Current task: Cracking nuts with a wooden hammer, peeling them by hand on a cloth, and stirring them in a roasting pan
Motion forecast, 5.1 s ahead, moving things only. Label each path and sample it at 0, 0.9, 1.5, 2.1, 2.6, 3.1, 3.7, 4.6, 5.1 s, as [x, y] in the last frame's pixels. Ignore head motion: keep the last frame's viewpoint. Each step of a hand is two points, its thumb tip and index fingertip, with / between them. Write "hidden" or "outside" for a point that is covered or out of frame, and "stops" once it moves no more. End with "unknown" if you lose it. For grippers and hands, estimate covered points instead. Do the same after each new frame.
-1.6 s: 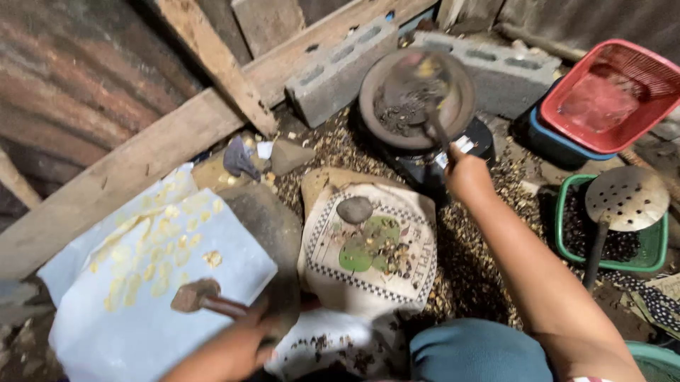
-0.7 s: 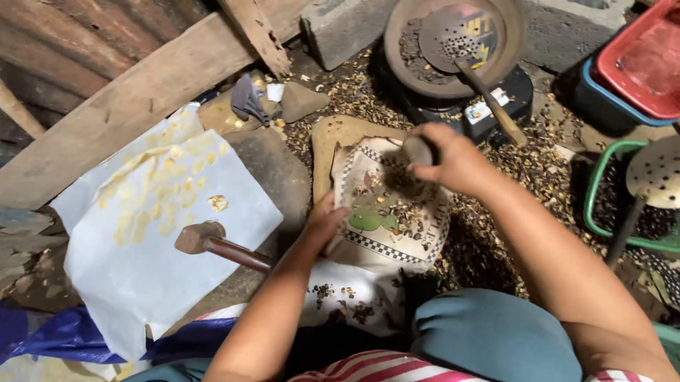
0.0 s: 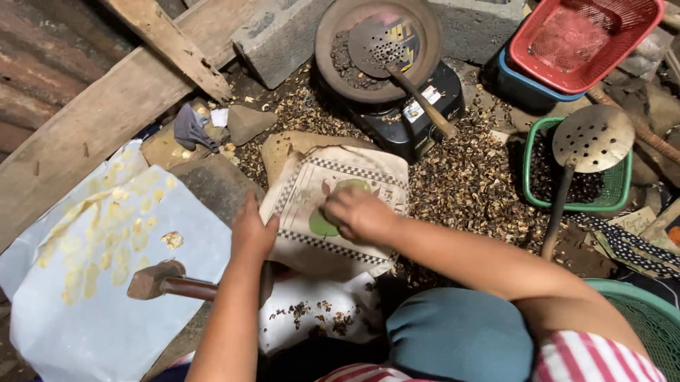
slotted metal skimmer with wooden handle: [393, 70] [421, 64] [400, 39] [387, 80] [389, 69] [392, 70] [403, 72] [384, 69] [395, 66]
round grey stone: [333, 210] [348, 218] stops
left hand: [282, 215]/[259, 188] [337, 216]/[319, 189] stops
right hand: [345, 225]/[329, 203] [453, 116]/[450, 100] [434, 121]/[432, 93] [417, 123]/[419, 119] [423, 113]/[424, 109] [423, 113]/[424, 109] [442, 116]/[443, 111] [427, 113]/[430, 105] [439, 114]/[441, 106]

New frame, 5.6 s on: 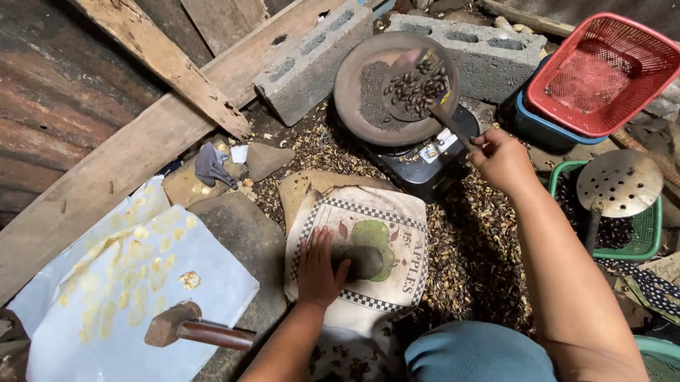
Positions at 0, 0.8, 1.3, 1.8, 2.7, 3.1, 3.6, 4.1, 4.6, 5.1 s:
slotted metal skimmer with wooden handle: [433, 106] [407, 118] [409, 115] [409, 115] [404, 114] [398, 101] [325, 149] stops
round grey stone: [364, 262] [364, 262] [364, 262] [364, 262] [364, 262] [364, 262] [364, 262] [364, 262] [362, 249] [353, 246]
left hand: [351, 260]/[332, 233] [351, 262]/[332, 234] [351, 262]/[332, 235] [351, 263]/[332, 236] [351, 262]/[333, 234] [354, 262]/[334, 231] [353, 258]/[334, 227] [313, 220]/[328, 209] [332, 260]/[331, 247] [348, 260]/[339, 247]
right hand: [470, 156]/[473, 146] [456, 160]/[456, 150] [456, 158]/[457, 148] [457, 158]/[458, 150] [460, 158]/[459, 151] [442, 123]/[447, 121] [379, 97]/[388, 92] [353, 167]/[350, 163] [355, 260]/[359, 237] [352, 256]/[350, 232]

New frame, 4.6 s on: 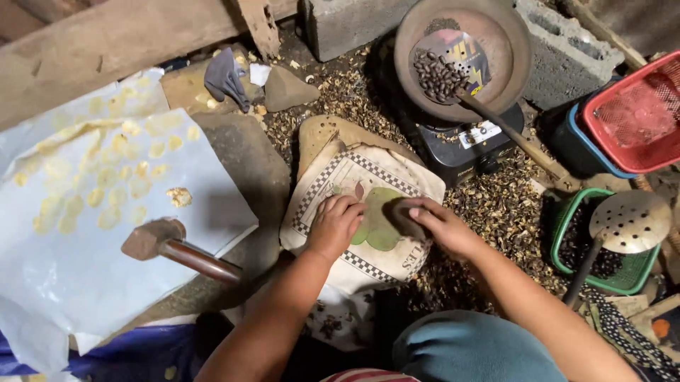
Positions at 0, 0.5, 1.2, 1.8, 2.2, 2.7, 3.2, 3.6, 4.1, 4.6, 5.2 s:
round grey stone: [405, 216] [390, 211] [391, 219] [392, 196] [378, 207] [382, 191] [362, 208] [379, 192] [381, 212] [375, 196] [355, 199]
left hand: [362, 218]/[365, 205] [374, 223]/[371, 207] [372, 217]/[368, 209] [363, 213]/[362, 203] [365, 217]/[360, 204] [357, 214]/[353, 203] [352, 215]/[349, 192] [355, 215]/[348, 194] [361, 209]/[363, 202] [349, 209]/[348, 191] [343, 208]/[341, 191]
right hand: [401, 226]/[403, 204] [390, 220]/[392, 196] [389, 226]/[391, 201] [391, 206]/[396, 186] [382, 219]/[382, 194] [385, 204]/[387, 183] [368, 220]/[366, 194] [380, 202]/[385, 178] [385, 224]/[383, 199] [377, 208]/[379, 184] [363, 211]/[358, 186]

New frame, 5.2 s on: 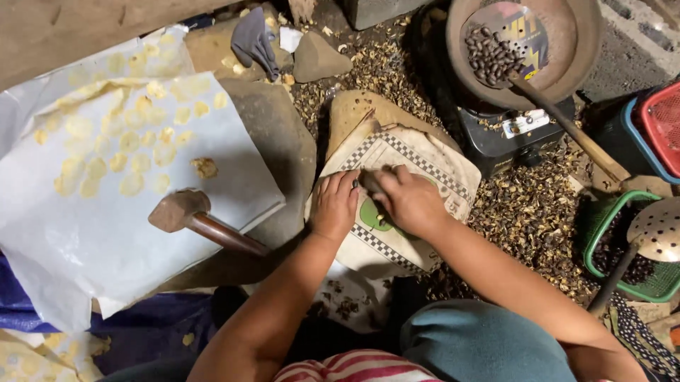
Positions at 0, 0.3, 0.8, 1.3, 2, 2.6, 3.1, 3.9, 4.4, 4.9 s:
round grey stone: [373, 184] [384, 167] [377, 184] [373, 173] [386, 159] [400, 165] [391, 168] [403, 206] [390, 215] [406, 169]
left hand: [358, 192]/[359, 174] [358, 188]/[353, 179] [363, 208]/[342, 179] [373, 218]/[347, 176] [369, 217]/[347, 178] [363, 211]/[348, 179] [381, 235]/[382, 222] [381, 245]/[379, 228] [382, 244]/[375, 234] [381, 244]/[375, 238]
right hand: [381, 197]/[378, 171] [387, 184]/[390, 161] [383, 195]/[381, 171] [374, 187]/[380, 166] [394, 177]/[378, 158] [406, 223]/[409, 214] [396, 182]/[388, 155] [399, 215]/[401, 196] [387, 223]/[391, 203] [404, 187]/[403, 160]

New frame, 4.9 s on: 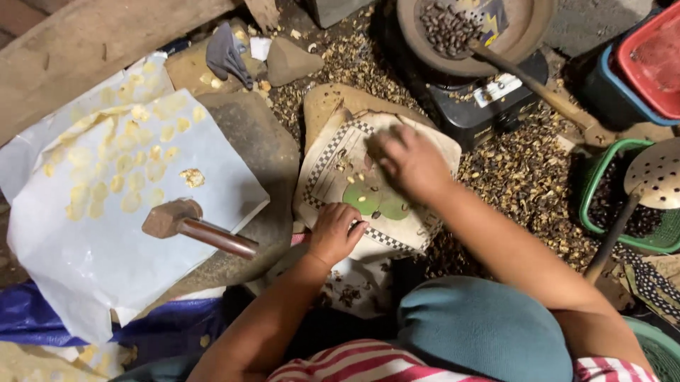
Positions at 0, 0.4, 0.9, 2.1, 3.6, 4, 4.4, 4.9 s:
round grey stone: [380, 146] [390, 119] stops
brown square-headed hammer: [192, 226] [192, 226] [192, 226] [192, 226] [184, 215] [222, 203] [22, 191] [119, 164]
left hand: [366, 223]/[359, 218] [367, 220]/[362, 216] [353, 176]/[348, 168] [331, 175]/[334, 173] [161, 199]/[166, 200] [143, 221]/[136, 215] [177, 175]/[173, 176] [160, 206]/[151, 200]
right hand: [381, 164]/[374, 137] [488, 168]/[494, 165] [475, 173]/[488, 166] [366, 174]/[365, 166] [224, 221]/[232, 200] [255, 208]/[272, 192] [121, 178]/[135, 172] [176, 167]/[196, 151]

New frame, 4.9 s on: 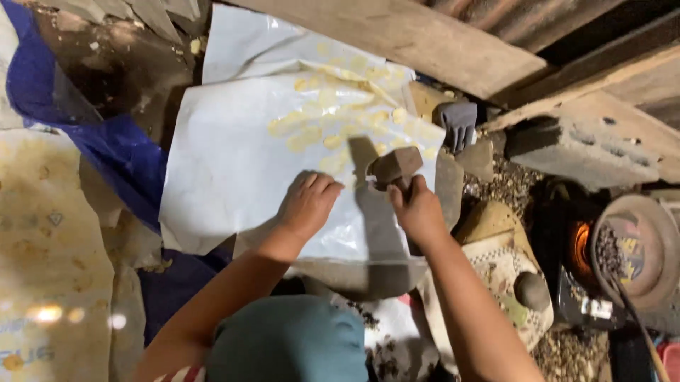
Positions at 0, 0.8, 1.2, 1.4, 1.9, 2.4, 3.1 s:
brown square-headed hammer: [398, 175] [379, 211] [391, 205] [373, 201] [353, 202] [383, 178] [357, 139]
left hand: [340, 200]/[343, 191] [338, 188]/[339, 183] [317, 195]/[317, 191] [329, 198]/[325, 195] [314, 197]/[312, 193] [325, 194]/[320, 166] [322, 168]/[320, 143]
right hand: [391, 195]/[409, 197] [373, 227]/[392, 226] [379, 217]/[397, 219] [373, 218]/[391, 213] [355, 218]/[373, 213] [372, 195]/[385, 189] [353, 162]/[372, 163]

